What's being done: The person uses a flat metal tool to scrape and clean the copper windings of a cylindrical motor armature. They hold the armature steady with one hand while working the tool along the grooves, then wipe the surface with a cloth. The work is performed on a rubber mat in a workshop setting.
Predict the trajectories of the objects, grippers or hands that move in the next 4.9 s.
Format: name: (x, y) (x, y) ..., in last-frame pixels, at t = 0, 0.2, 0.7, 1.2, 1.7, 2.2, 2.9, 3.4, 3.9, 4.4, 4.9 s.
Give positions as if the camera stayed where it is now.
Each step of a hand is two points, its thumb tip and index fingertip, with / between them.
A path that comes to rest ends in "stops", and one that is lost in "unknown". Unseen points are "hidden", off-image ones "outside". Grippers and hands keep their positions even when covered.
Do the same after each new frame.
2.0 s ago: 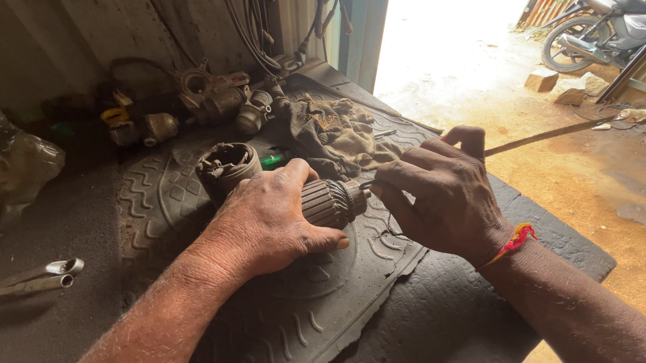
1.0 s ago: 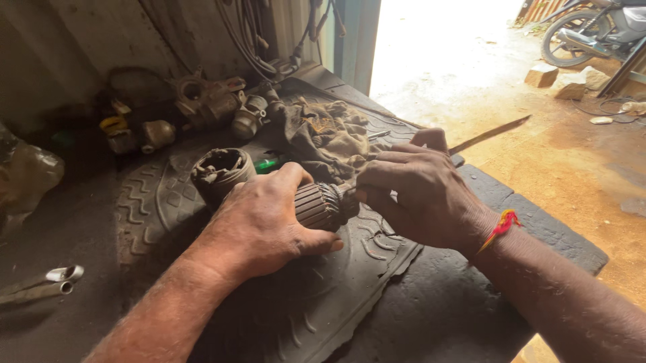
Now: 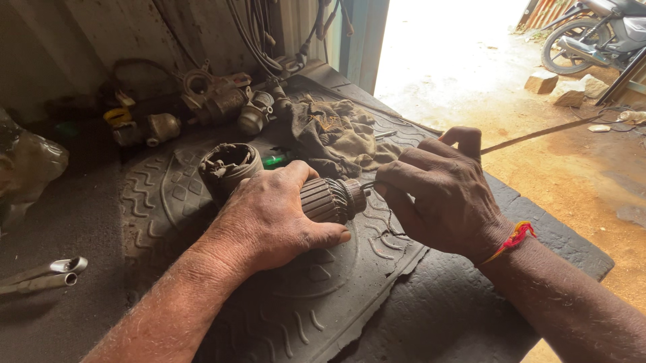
flat metal hacksaw blade: (486, 151) (483, 151) (474, 152) (487, 152) (482, 148) (471, 147) (486, 184) (493, 183) (491, 176) (492, 167) (487, 143)
left hand: (350, 239)/(312, 179) (349, 238)/(313, 179) (350, 239)/(314, 182) (352, 243)/(314, 181) (352, 241)/(316, 180) (346, 241)/(318, 183) (346, 239)/(316, 171) (337, 244)/(315, 191) stops
right hand: (382, 185)/(382, 182) (375, 186)/(377, 185) (372, 181)/(378, 194) (380, 184)/(388, 185) (377, 186)/(379, 183) (371, 194)/(377, 192) (385, 196)/(386, 191) (386, 196)/(388, 196) (379, 196)/(384, 192) (384, 193)/(386, 191) (381, 189)/(373, 181)

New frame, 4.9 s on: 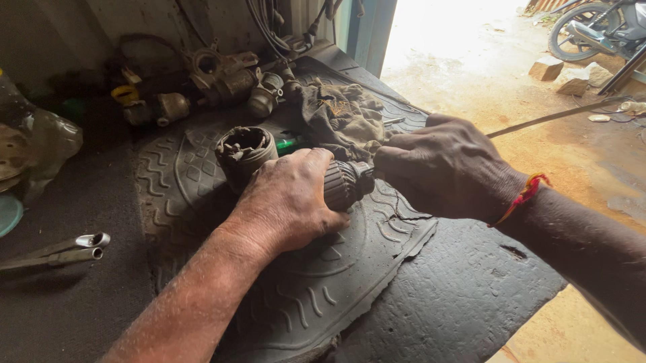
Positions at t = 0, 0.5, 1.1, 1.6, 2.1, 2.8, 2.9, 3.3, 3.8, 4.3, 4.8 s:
flat metal hacksaw blade: (495, 134) (501, 137) (503, 156) (499, 152) (494, 158) (499, 156) (521, 177) (507, 167) (507, 153) (499, 138) (509, 184)
left hand: (344, 222)/(325, 176) (345, 221)/(327, 173) (343, 222)/(323, 169) (342, 221)/(324, 172) (350, 222)/(327, 153) (352, 233)/(333, 178) (354, 230)/(333, 182) (352, 227)/(329, 185) (353, 229)/(330, 178) (351, 228)/(331, 181) (347, 225)/(330, 175)
right hand: (389, 175)/(381, 167) (386, 173)/(395, 171) (401, 178)/(394, 178) (397, 175)/(380, 169) (391, 171)/(381, 173) (385, 183)/(386, 182) (396, 172)/(395, 169) (393, 183)/(401, 186) (388, 185)/(397, 181) (382, 175)/(389, 179) (397, 177)/(401, 178)

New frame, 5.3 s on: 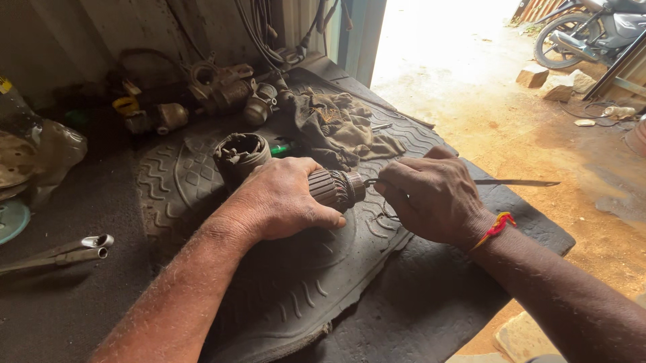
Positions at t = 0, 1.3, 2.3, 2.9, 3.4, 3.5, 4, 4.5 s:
flat metal hacksaw blade: (477, 182) (478, 185) (479, 187) (474, 168) (478, 160) (479, 157) (461, 159) (467, 167)
left hand: (343, 226)/(322, 180) (341, 223)/(313, 158) (338, 233)/(309, 196) (338, 230)/(310, 193) (338, 231)/(309, 193) (339, 231)/(310, 188) (339, 229)/(316, 188) (337, 231)/(316, 192)
right hand: (379, 188)/(384, 187) (385, 181)/(390, 185) (391, 185)/(383, 181) (378, 186)/(376, 185) (383, 181)/(376, 181) (380, 179)/(374, 181) (369, 183)/(367, 182) (383, 184)/(378, 186)

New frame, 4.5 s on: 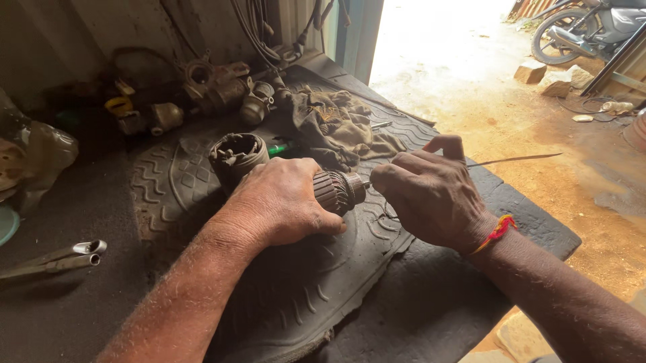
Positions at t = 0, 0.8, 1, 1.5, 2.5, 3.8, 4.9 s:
flat metal hacksaw blade: (471, 165) (463, 178) (472, 180) (512, 230) (515, 269) (538, 294) (558, 311)
right hand: (385, 184)/(380, 186) (373, 191)/(375, 194) (393, 181)/(378, 168) (386, 170)/(376, 158) (371, 177)/(360, 162) (374, 179)/(364, 166) (374, 180)/(364, 182)

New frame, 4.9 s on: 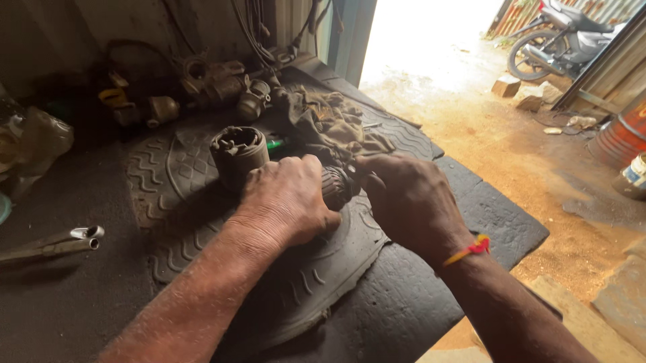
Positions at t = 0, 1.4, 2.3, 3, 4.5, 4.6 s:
flat metal hacksaw blade: (530, 292) (535, 301) (479, 236) hidden (473, 235) (480, 236)
left hand: (341, 220)/(308, 184) (343, 226)/(311, 177) (340, 217)/(306, 186) (341, 227)/(299, 163) (342, 212)/(305, 197) (343, 213)/(304, 193)
right hand: (366, 175)/(356, 177) (366, 176)/(353, 168) (363, 169)/(355, 162) (364, 172)/(354, 159) stops

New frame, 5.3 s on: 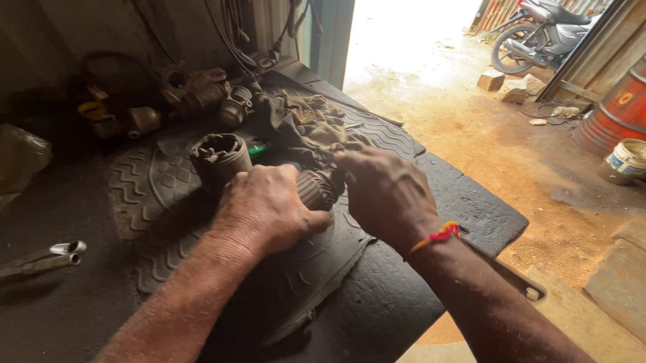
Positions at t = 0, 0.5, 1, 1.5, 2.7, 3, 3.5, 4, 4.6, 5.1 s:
cylindrical motor armature: (311, 190) (317, 194) (317, 194) (318, 197) (304, 195) (310, 193) (310, 190) (305, 190) (310, 199) (299, 202)
flat metal hacksaw blade: (474, 250) (494, 285) (509, 301) (486, 207) stops
dirty olive cloth rag: (313, 122) (313, 122) (313, 122) (313, 122) (331, 115) outside (435, 112) (341, 183) (341, 195) (393, 193)
left hand: (328, 219)/(286, 197) (332, 227)/(290, 196) (332, 227)/(292, 200) (329, 227)/(292, 198) (327, 223)/(282, 201) (330, 225)/(293, 202) (329, 223)/(292, 196) (325, 223)/(294, 195) (322, 230)/(293, 192) (322, 245)/(280, 193)
right hand: (349, 166)/(336, 166) (347, 175)/(338, 167) (346, 178)/(340, 170) (357, 165)/(351, 165) (319, 75)/(309, 81) outside (378, 130)/(363, 105) (340, 181)/(329, 167) (325, 168)/(317, 172) (322, 159)/(322, 165)

